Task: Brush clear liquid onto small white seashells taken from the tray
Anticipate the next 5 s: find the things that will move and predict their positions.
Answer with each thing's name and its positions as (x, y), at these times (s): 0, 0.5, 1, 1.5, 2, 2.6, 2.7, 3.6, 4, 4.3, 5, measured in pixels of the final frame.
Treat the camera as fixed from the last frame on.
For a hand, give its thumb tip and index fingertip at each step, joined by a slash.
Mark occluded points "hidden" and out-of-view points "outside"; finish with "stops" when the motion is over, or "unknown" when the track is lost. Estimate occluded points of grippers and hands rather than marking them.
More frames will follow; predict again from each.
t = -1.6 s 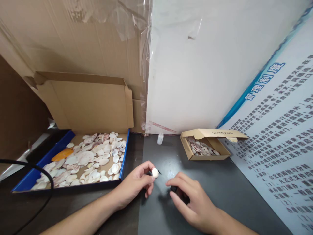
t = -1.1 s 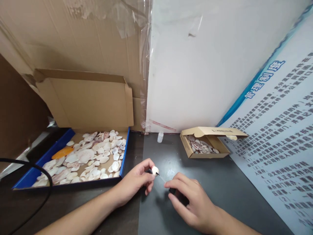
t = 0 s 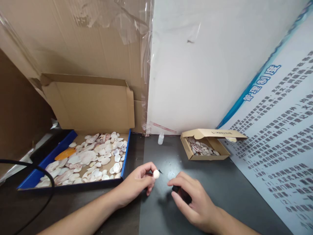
right hand: (174, 195)/(167, 190) (174, 190)/(167, 184) (173, 194)/(165, 188) (175, 193)/(166, 185) (174, 190)/(166, 183) (175, 191)/(167, 185) (174, 193)/(165, 186) (175, 193)/(167, 187) stops

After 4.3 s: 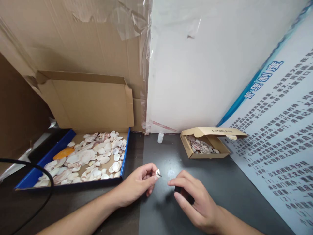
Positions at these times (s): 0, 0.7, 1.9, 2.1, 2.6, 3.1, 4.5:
right hand: (178, 192)/(169, 185) (176, 191)/(168, 184) (174, 197)/(166, 191) (174, 194)/(167, 189) stops

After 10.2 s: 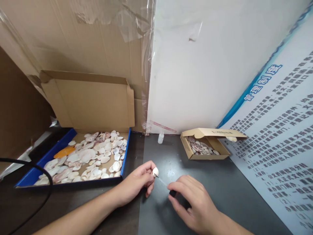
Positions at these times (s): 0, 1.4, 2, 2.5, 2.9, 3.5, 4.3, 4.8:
thin applicator brush with dark handle: (172, 192) (173, 187) (174, 190) (174, 190) (175, 191) (175, 191) (176, 186) (176, 188)
left hand: (155, 178)/(154, 176) (154, 180)/(154, 179) (155, 179)/(154, 177) (158, 173)/(155, 176) (158, 172)/(153, 175) (158, 171)/(154, 175) (158, 173)/(155, 175) (159, 176)/(156, 177)

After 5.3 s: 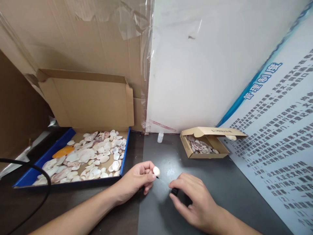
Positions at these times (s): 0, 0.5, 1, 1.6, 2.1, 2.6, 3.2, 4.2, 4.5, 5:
small white seashell: (156, 171) (156, 172) (157, 171) (157, 172) (157, 174) (159, 176) stops
thin applicator brush with dark handle: (174, 191) (176, 185) (176, 187) (176, 188) (178, 186) (179, 188) (179, 186) (176, 187) (177, 188) (177, 185)
left hand: (159, 175)/(154, 175) (159, 176)/(154, 176) (159, 175)/(155, 176) (161, 176)/(156, 177) (163, 176)/(157, 179) (163, 178)/(158, 182) (163, 177)/(158, 183) (162, 180)/(157, 185) stops

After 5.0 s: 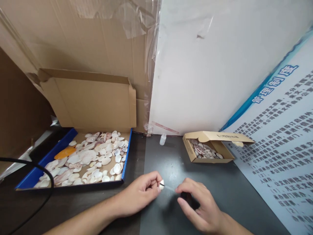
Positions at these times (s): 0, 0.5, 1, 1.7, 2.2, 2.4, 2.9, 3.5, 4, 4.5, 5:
small white seashell: (161, 185) (163, 185) (163, 187) (162, 185) (160, 182) (161, 183) (161, 186) (161, 182) (157, 184) (160, 192) (160, 192)
thin applicator brush with dark handle: (181, 194) (183, 195) (184, 192) (182, 188) (184, 182) (184, 187) (184, 188) (183, 189) (180, 190) (183, 192) (184, 190)
left hand: (167, 188)/(160, 191) (169, 191)/(162, 192) (168, 194)/(161, 194) (166, 191)/(160, 192) (164, 186)/(160, 189) (164, 188)/(160, 191) (164, 191)/(160, 194) (165, 187)/(159, 190) (161, 187)/(155, 192) (161, 197)/(158, 200) (161, 197)/(157, 201)
right hand: (181, 197)/(177, 195) (182, 198)/(180, 198) (183, 196)/(181, 197) (184, 191)/(177, 190) (183, 185)/(181, 180) (183, 189)/(184, 185) (182, 189)/(181, 184) (180, 193)/(179, 186) (177, 196)/(176, 189) (180, 196)/(179, 190) (180, 197)/(178, 192)

